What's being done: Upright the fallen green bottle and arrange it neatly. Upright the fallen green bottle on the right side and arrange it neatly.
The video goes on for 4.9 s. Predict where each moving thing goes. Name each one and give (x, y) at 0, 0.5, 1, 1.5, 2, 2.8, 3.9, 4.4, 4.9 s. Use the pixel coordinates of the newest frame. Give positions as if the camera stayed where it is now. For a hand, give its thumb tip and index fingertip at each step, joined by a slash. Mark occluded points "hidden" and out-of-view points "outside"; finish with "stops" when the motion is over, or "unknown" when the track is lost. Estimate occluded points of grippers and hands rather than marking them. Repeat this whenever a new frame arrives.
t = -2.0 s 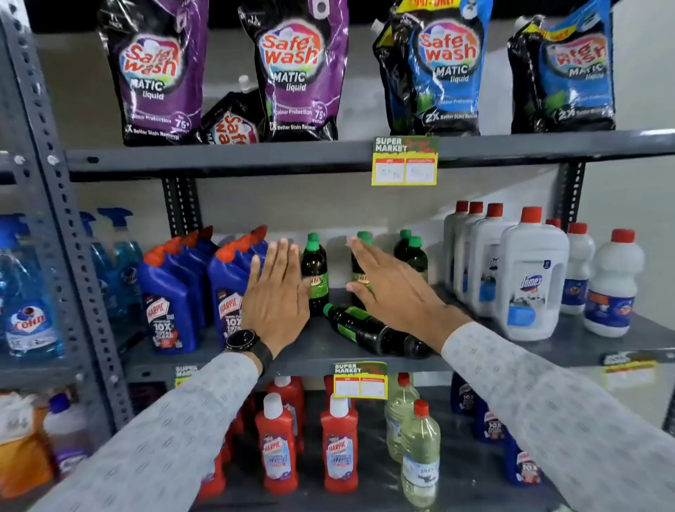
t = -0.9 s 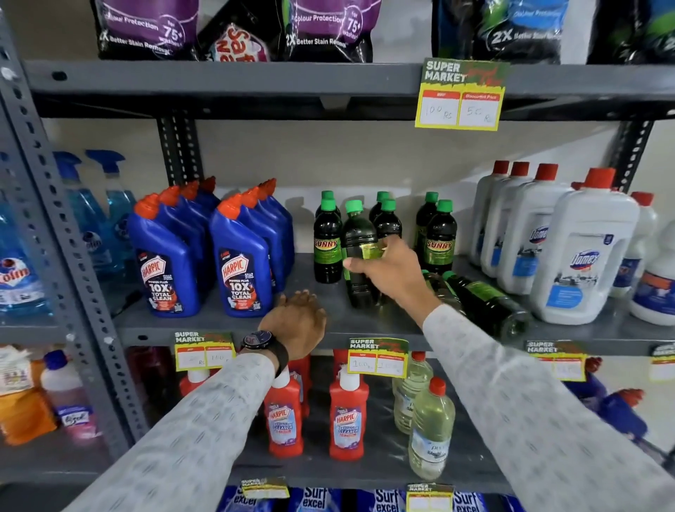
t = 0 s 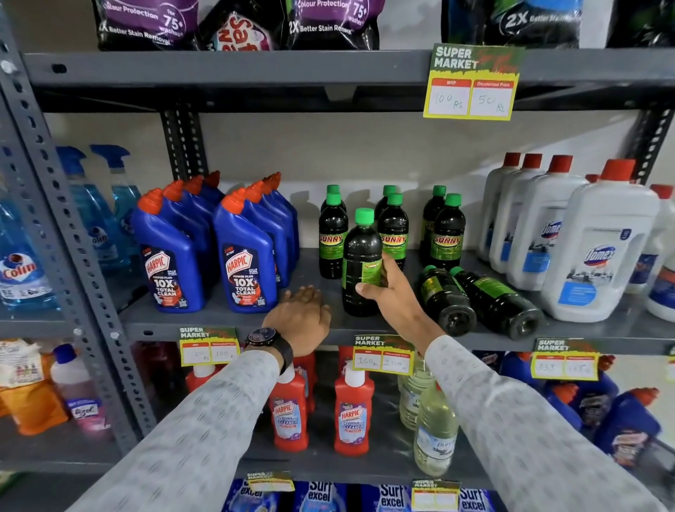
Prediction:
dark Sunny bottle with green cap: (444, 300) (444, 300) (444, 300) (444, 300) (444, 300) (448, 301) (427, 265) stops
right hand: (356, 288)/(368, 252) (362, 288)/(370, 254) (361, 291)/(373, 257) (354, 295)/(370, 259) (341, 296)/(375, 262) (421, 293)/(446, 275) (406, 278)/(444, 248) (415, 289)/(428, 258) (411, 288)/(430, 254)

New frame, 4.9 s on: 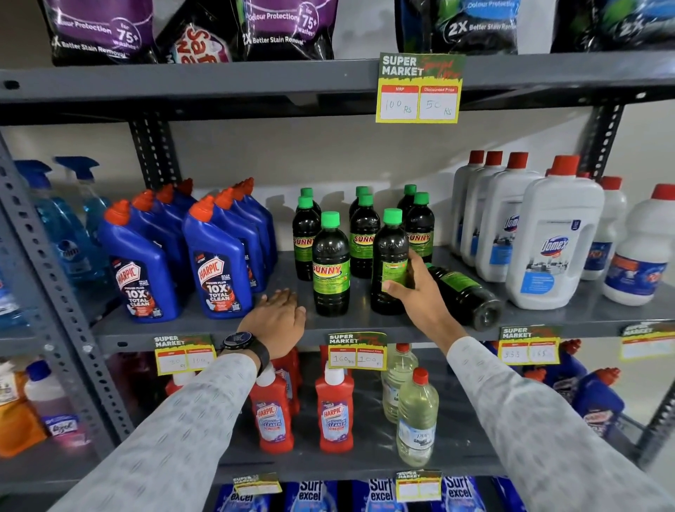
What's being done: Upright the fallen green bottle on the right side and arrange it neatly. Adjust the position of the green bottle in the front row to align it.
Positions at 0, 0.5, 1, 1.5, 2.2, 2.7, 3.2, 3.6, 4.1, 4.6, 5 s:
dark Sunny bottle with green cap: (464, 295) (464, 295) (464, 295) (464, 295) (459, 296) (459, 219) (441, 261) (439, 261) (440, 261) stops
left hand: (301, 307)/(293, 290) (301, 307)/(293, 291) (300, 307)/(293, 292) (300, 308)/(293, 292) (307, 307)/(298, 293) (307, 305)/(298, 290) (300, 311)/(299, 292) (306, 305)/(299, 290) (306, 305)/(298, 289) (303, 307)/(297, 291) (320, 302)/(305, 271)
right hand: (382, 286)/(399, 251) (376, 287)/(401, 254) (378, 289)/(406, 259) (374, 288)/(405, 259) (432, 289)/(463, 284) (442, 212)/(470, 234) (422, 264)/(453, 262) (433, 283)/(441, 255) (427, 284)/(448, 252) (422, 285)/(460, 257) (405, 302)/(424, 277)

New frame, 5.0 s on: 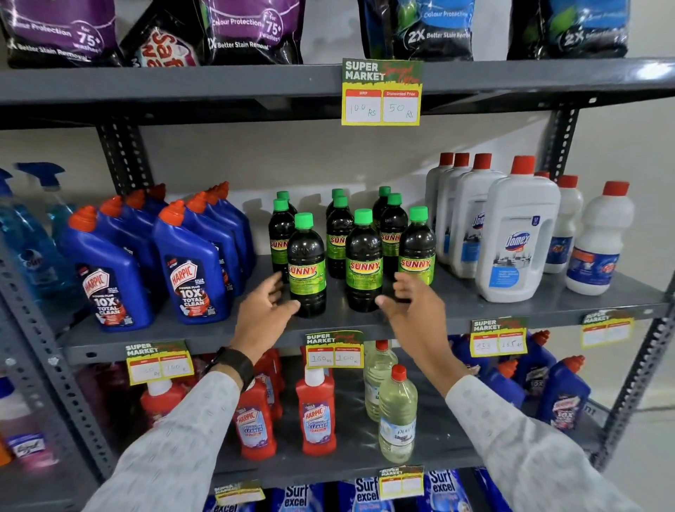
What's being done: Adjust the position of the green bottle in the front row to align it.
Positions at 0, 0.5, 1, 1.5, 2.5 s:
dark Sunny bottle with green cap: (307, 267) (303, 266) (279, 269) stops
dark Sunny bottle with green cap: (364, 263) (362, 262) (347, 266) stops
left hand: (296, 303)/(281, 272) (310, 309)/(295, 273) (286, 312)/(270, 276) (268, 307)/(250, 282) (268, 324)/(257, 315)
right hand: (379, 299)/(397, 274) (358, 298)/(377, 273) (344, 304)/(359, 278) (351, 302)/(363, 269) (396, 291)/(427, 271)

